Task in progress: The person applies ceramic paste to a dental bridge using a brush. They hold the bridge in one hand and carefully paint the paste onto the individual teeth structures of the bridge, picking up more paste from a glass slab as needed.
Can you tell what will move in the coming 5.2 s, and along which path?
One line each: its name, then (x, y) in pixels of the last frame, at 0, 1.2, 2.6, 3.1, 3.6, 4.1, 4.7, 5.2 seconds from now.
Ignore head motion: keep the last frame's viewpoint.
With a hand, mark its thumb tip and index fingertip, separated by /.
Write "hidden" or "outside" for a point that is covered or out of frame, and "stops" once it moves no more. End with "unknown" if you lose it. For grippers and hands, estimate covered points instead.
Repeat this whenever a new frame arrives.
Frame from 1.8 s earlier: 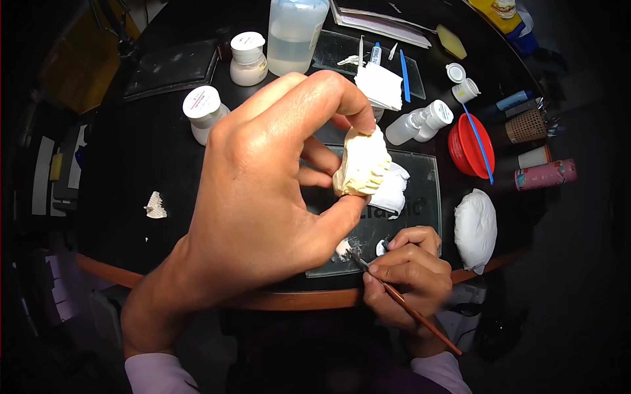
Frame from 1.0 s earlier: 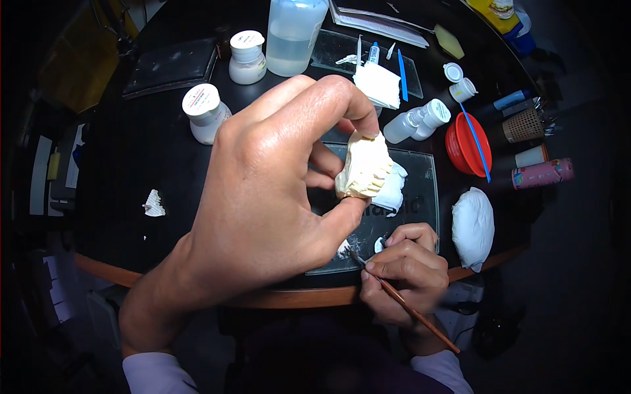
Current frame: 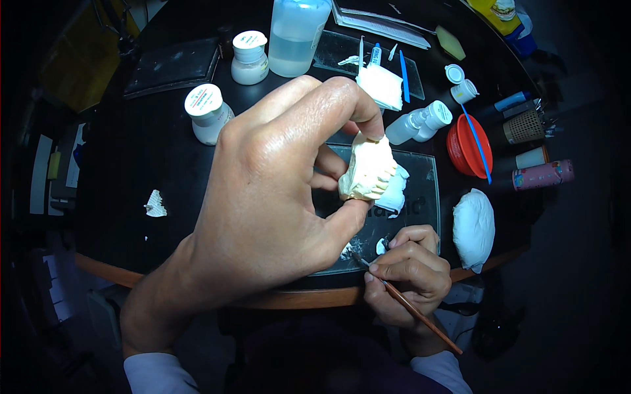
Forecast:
cream dental arch model: (370, 168) (332, 108) (349, 113) (350, 108) (323, 107) (334, 98) (340, 108) (340, 110)
brown-handled brush: (408, 305) (445, 223) (415, 292) (470, 236) (409, 182) (482, 167) (393, 325) (398, 321)
small dropper bottle: (403, 128) (403, 128) (384, 266) (435, 188) (404, 130) stops
blue plastic spatula: (477, 144) (477, 144) (477, 144) (477, 144) (477, 144) (477, 133) (362, 274) (374, 267)
left hand: (359, 188)/(373, 131) (336, 141)/(330, 73) (339, 137)/(342, 73) (342, 138)/(344, 72) (332, 141)/(321, 76) (336, 127)/(327, 68) (338, 135)/(336, 68) (338, 135)/(334, 71)
right hand: (367, 276)/(373, 273) (409, 178)/(425, 172) (389, 276)/(408, 268) (423, 201)/(466, 205) (395, 140)/(418, 152) (485, 141)/(495, 157) (369, 287)/(388, 310) (380, 281)/(398, 305)

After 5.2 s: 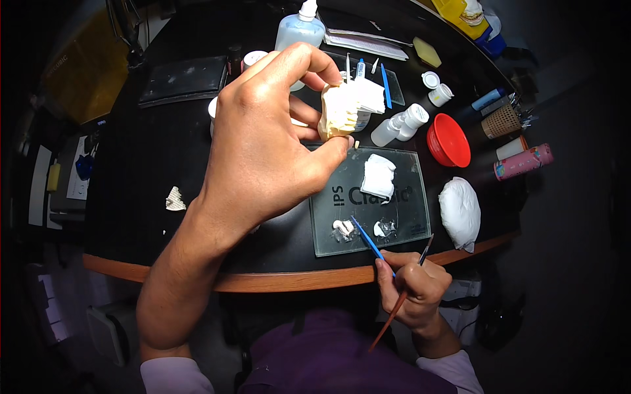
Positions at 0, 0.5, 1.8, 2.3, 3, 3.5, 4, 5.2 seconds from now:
cream dental arch model: (338, 111) (340, 112) hidden (343, 116) (344, 117) (339, 117) (335, 118) (311, 125)
brown-handled brush: (401, 297) (400, 303) (396, 303) (401, 301) (404, 303) (403, 302) (444, 282) hidden
blue plastic spatula: (374, 248) (364, 254) (366, 255) (371, 257) (374, 257) (375, 257) (420, 209) (449, 138)
right hand: (380, 262)/(399, 283) (371, 270)/(394, 291) (373, 268)/(394, 290) (377, 268)/(399, 290) (376, 268)/(399, 291) (381, 269)/(403, 290) (430, 228)/(443, 253) (535, 179)/(533, 190)

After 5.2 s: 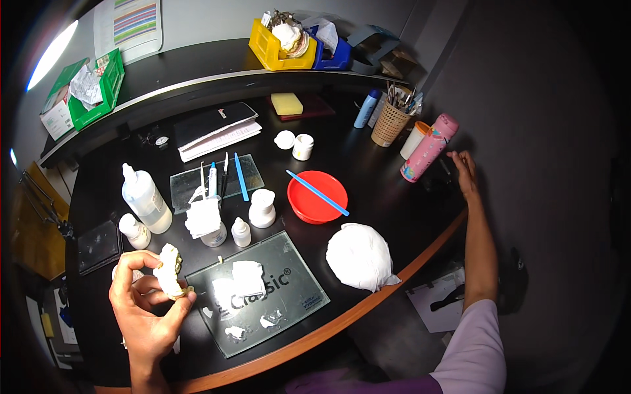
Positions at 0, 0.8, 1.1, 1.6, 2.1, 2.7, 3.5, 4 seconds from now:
cream dental arch model: (170, 272) (169, 270) (170, 268) (168, 269) (167, 270) (169, 270) (175, 273) (161, 286)
brown-handled brush: hidden hidden hidden hidden hidden hidden (488, 173) (283, 303)
left hand: (184, 293)/(155, 266) (183, 293)/(155, 266) (185, 291)/(159, 265) (187, 291)/(160, 266) (188, 290)/(161, 266) (187, 290)/(162, 266) (203, 285)/(176, 258) (202, 280)/(167, 259)
right hand: (454, 152)/(459, 162) (452, 147)/(449, 149) (456, 147)/(450, 153) (454, 146)/(449, 152) (454, 146)/(449, 154) (456, 146)/(451, 159) (492, 176)/(486, 164) (237, 289)/(227, 262)

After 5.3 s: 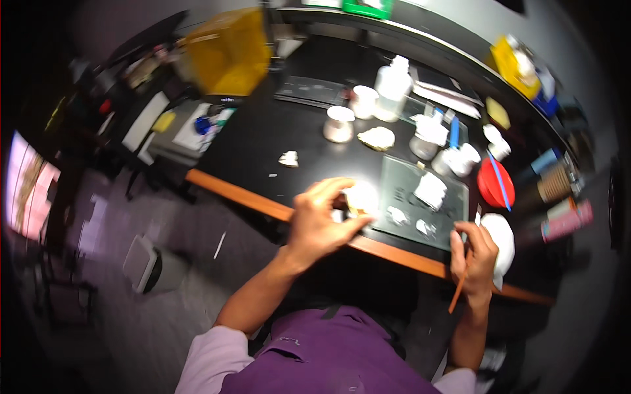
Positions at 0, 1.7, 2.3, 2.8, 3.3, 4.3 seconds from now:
brown-handled brush: (466, 266) (429, 210) stops
left hand: (365, 214)/(354, 184) (202, 193)/(318, 109) (225, 180)/(293, 137) (258, 182)/(324, 145) (294, 190)/(362, 159) (279, 245)/(285, 231)
right hand: (457, 235)/(460, 226) (411, 144)/(345, 94) (522, 247)/(531, 198) unknown

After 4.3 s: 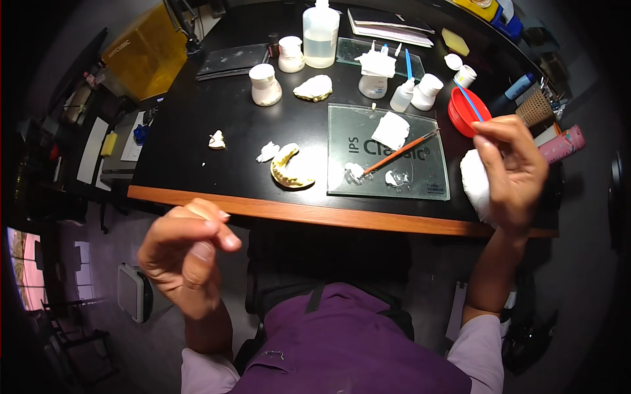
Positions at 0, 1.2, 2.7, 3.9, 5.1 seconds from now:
cream dental arch model: (289, 167) (289, 167) (289, 167) (296, 169) (340, 106)
brown-handled brush: (398, 153) (483, 153) (412, 158) (444, 153) (404, 227)
folded white tissue: (390, 130) (390, 130) (390, 131) (406, 131) (403, 140)
left hand: (207, 244)/(208, 225) (275, 177)/(298, 156) (249, 177)/(286, 134) (286, 200)/(293, 173) (329, 139)/(329, 116)
right hand: (476, 138)/(472, 126) (461, 154)/(474, 142) (398, 143)/(399, 136) (427, 135)/(428, 121) (380, 209)/(387, 202)

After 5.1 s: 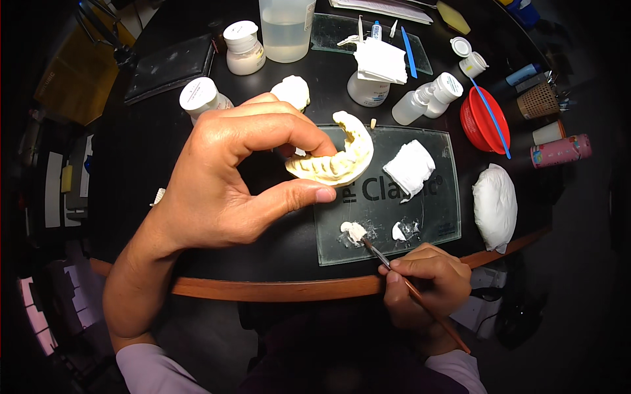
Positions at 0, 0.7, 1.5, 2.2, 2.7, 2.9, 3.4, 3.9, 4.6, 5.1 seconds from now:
cream dental arch model: (338, 161) (350, 169) (371, 195) stops
brown-handled brush: (416, 295) (428, 293) stops
left hand: (319, 198)/(315, 162) (329, 208)/(332, 170) (343, 233)/(354, 194) stops
right hand: (386, 267)/(396, 264) (407, 271)/(410, 263) (394, 257)/(414, 255) stops

